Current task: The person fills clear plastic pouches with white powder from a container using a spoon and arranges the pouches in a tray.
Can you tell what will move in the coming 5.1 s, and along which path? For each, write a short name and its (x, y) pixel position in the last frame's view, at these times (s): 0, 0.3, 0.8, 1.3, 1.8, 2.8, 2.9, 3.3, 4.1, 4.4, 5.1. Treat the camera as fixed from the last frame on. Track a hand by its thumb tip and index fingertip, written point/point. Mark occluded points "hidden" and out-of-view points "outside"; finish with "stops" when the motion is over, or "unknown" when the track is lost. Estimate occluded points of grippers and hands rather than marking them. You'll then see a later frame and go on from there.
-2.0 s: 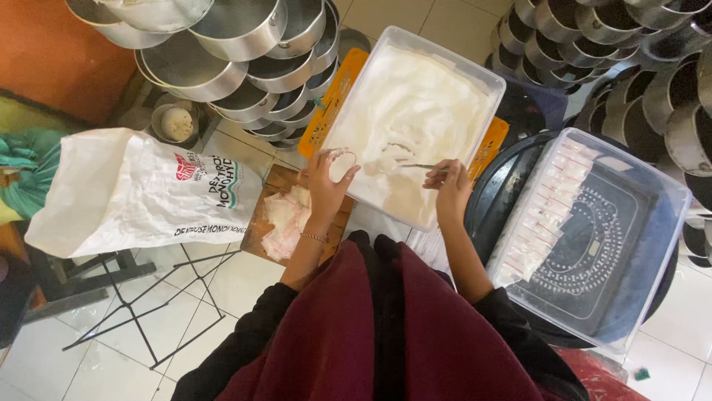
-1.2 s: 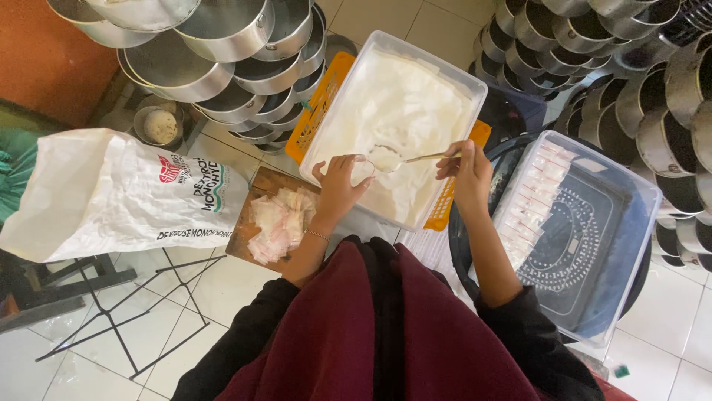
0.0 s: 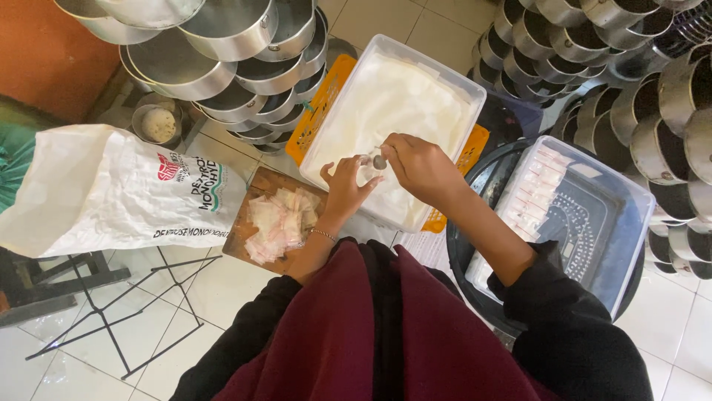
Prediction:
metal spoon: (382, 159) (414, 142) (388, 183) (420, 174) (425, 169) (408, 158) (401, 158) (374, 162) (411, 206) stops
small clear plastic pouch: (366, 172) (353, 166) (340, 164) (350, 170) (359, 173) (366, 177) (366, 177) (358, 175) (384, 171) (397, 181) (394, 176)
left hand: (382, 180)/(368, 162) (370, 171)/(355, 157) (355, 168)/(341, 152) (366, 175)/(354, 159) (372, 180)/(358, 163) (381, 185)/(370, 166) (382, 185)/(371, 167) (374, 183)/(363, 165) (393, 180)/(379, 161) (403, 189)/(396, 170) (388, 173)/(386, 168)
right hand: (385, 149)/(389, 154) (444, 128)/(435, 138) (421, 175)/(407, 182) (470, 167)/(449, 174) (480, 160)/(459, 167) (446, 129)/(432, 145) (429, 128)/(421, 145) (373, 157)/(378, 154) (445, 210)/(451, 205) (404, 190)/(413, 185) (412, 178)/(410, 177)

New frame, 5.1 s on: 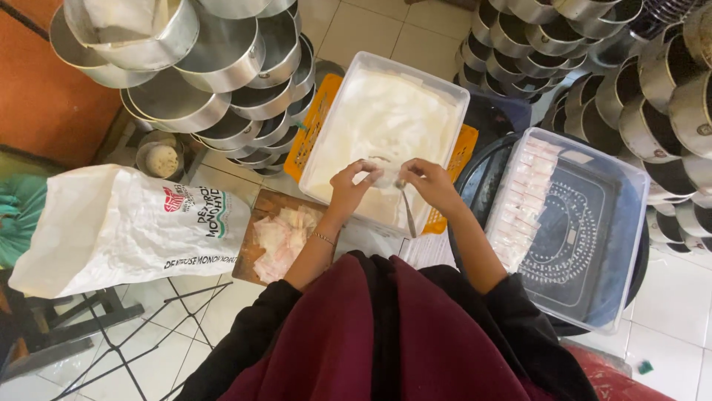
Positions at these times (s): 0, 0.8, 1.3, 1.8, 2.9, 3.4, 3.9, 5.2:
small clear plastic pouch: (385, 175) (389, 178) (393, 181) (395, 182) (506, 257) (491, 260) (483, 274) (483, 274)
left hand: (379, 174)/(377, 169) (386, 172)/(383, 170) (390, 174)/(391, 175) (386, 174)/(387, 173) (492, 264)/(493, 258) (486, 286)/(487, 271) (484, 241)/(485, 237) (235, 273)/(240, 273)
right hand: (404, 176)/(402, 175) (400, 173)/(402, 172) (401, 175)/(401, 174) (406, 175)/(405, 175) (515, 253)/(512, 253) (493, 255)/(500, 258) (499, 211)/(507, 209) (284, 247)/(284, 248)

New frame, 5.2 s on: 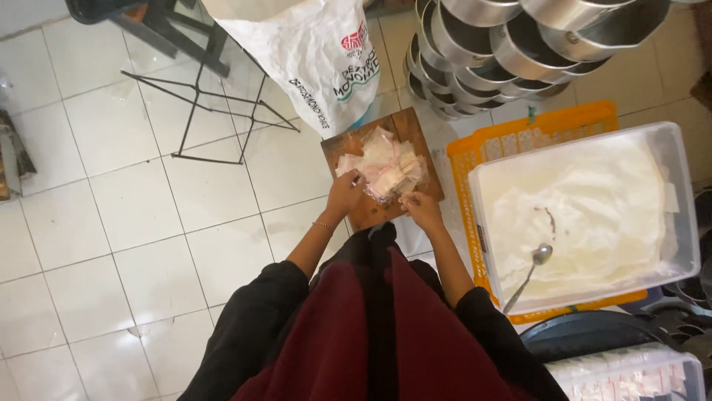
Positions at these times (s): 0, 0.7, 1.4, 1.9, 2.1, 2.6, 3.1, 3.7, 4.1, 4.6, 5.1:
small clear plastic pouch: hidden hidden hidden hidden hidden (423, 165) (536, 270) (563, 315) (565, 312) (560, 313) (561, 318)
left hand: (363, 179)/(363, 182) (370, 151)/(368, 143) (376, 158)/(370, 155) (376, 163)/(363, 152) (381, 167)/(369, 159) (415, 166)/(411, 165) (529, 276)/(535, 269) (569, 315)/(563, 303) (566, 306)/(566, 300) (558, 304)/(555, 296) (563, 312)/(561, 308)
right hand: (404, 199)/(401, 197) (391, 151)/(392, 156) (390, 156)/(390, 157) (392, 164)/(399, 159) (392, 168)/(395, 165) (427, 173)/(429, 171) (554, 290)/(556, 284) (579, 329)/(579, 329) (573, 324)/(577, 323) (580, 335)/(586, 330) (580, 336)/(578, 330)

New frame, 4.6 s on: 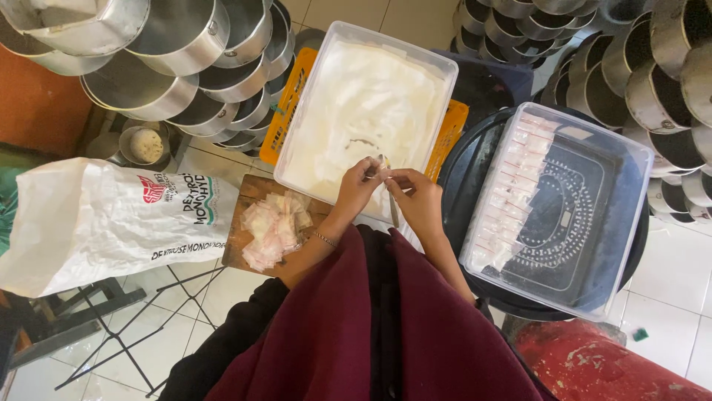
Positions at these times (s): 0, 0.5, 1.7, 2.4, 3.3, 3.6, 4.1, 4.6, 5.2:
small clear plastic pouch: (382, 178) (385, 180) (383, 182) (381, 183) (378, 177) (379, 178) (380, 183) (375, 180) (363, 179)
left hand: (385, 172)/(382, 169) (386, 174)/(387, 173) (384, 175)/(381, 175) (380, 172)/(383, 174) (387, 195)/(387, 159) (389, 193)/(389, 162) (391, 193)/(385, 166) (383, 189)/(380, 163) (373, 181)/(367, 165)

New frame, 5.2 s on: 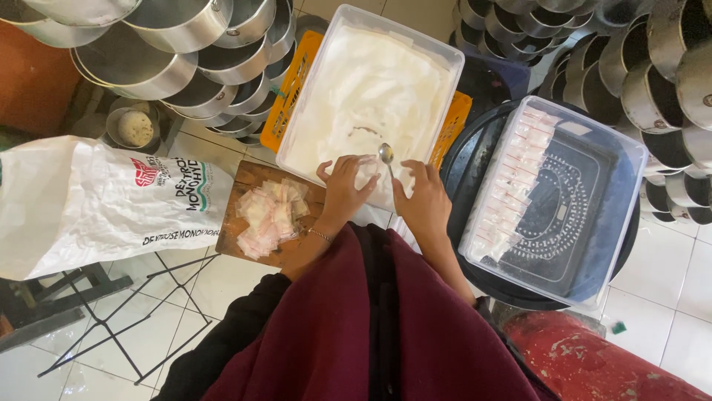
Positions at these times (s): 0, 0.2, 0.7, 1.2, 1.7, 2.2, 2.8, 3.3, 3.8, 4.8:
metal spoon: (390, 174) (390, 174) (387, 151) (367, 140) (367, 125) (374, 137) (400, 139) (401, 143) (377, 139) (386, 137)
small clear plastic pouch: (366, 174) (356, 169) (326, 166) (324, 172) (315, 170) (314, 171) (342, 162) (347, 160) (360, 158) (324, 159)
left hand: (376, 177)/(371, 160) (369, 172)/(362, 157) (339, 168)/(328, 155) (337, 173)/(327, 158) (329, 170)/(318, 156) (330, 172)/(319, 157) (352, 167)/(343, 150) (357, 169)/(351, 149) (373, 167)/(365, 143) (339, 163)/(326, 144)
right hand: (393, 181)/(400, 168) (389, 199)/(403, 193) (417, 164)/(419, 163) (402, 149)/(398, 143) (411, 135)/(401, 136) (431, 137)/(415, 142) (452, 139)/(435, 146) (453, 136)/(436, 144) (411, 110)/(405, 127) (417, 122)/(411, 132)

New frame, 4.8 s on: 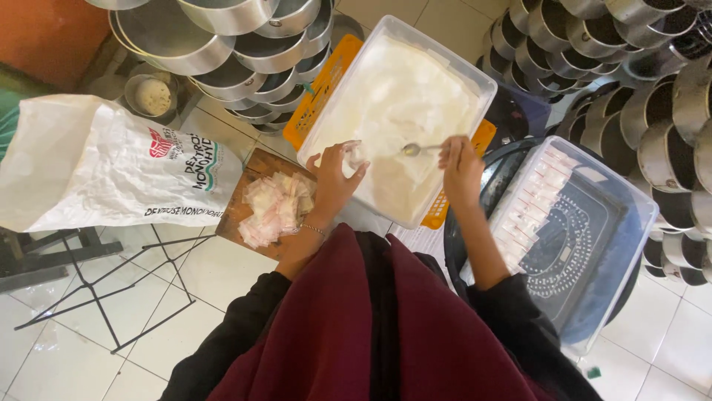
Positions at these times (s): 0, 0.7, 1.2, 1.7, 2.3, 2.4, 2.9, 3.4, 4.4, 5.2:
metal spoon: (428, 148) (419, 152) (433, 147) (422, 144) (397, 154) (393, 155) (426, 164) (416, 178) stops
small clear plastic pouch: (354, 158) (345, 163) (359, 159) (368, 157) (377, 162) (376, 162) (369, 160) (387, 164) (386, 171) (399, 174)
left hand: (367, 165)/(358, 144) (358, 168)/(351, 149) (372, 167)/(366, 147) (377, 167)/(373, 146) (386, 173)/(385, 149) (386, 172)/(384, 150) (378, 170)/(374, 147) (397, 176)/(393, 154) (386, 176)/(385, 168) (399, 175)/(396, 169)
right hand: (452, 139)/(443, 147) (471, 153)/(453, 158) (482, 154)/(463, 157) (473, 130)/(456, 141) (407, 125)/(411, 132) (404, 127)/(409, 134) (460, 165)/(451, 167) (454, 197)/(463, 191) (409, 174)/(414, 171) (413, 175)/(417, 173)

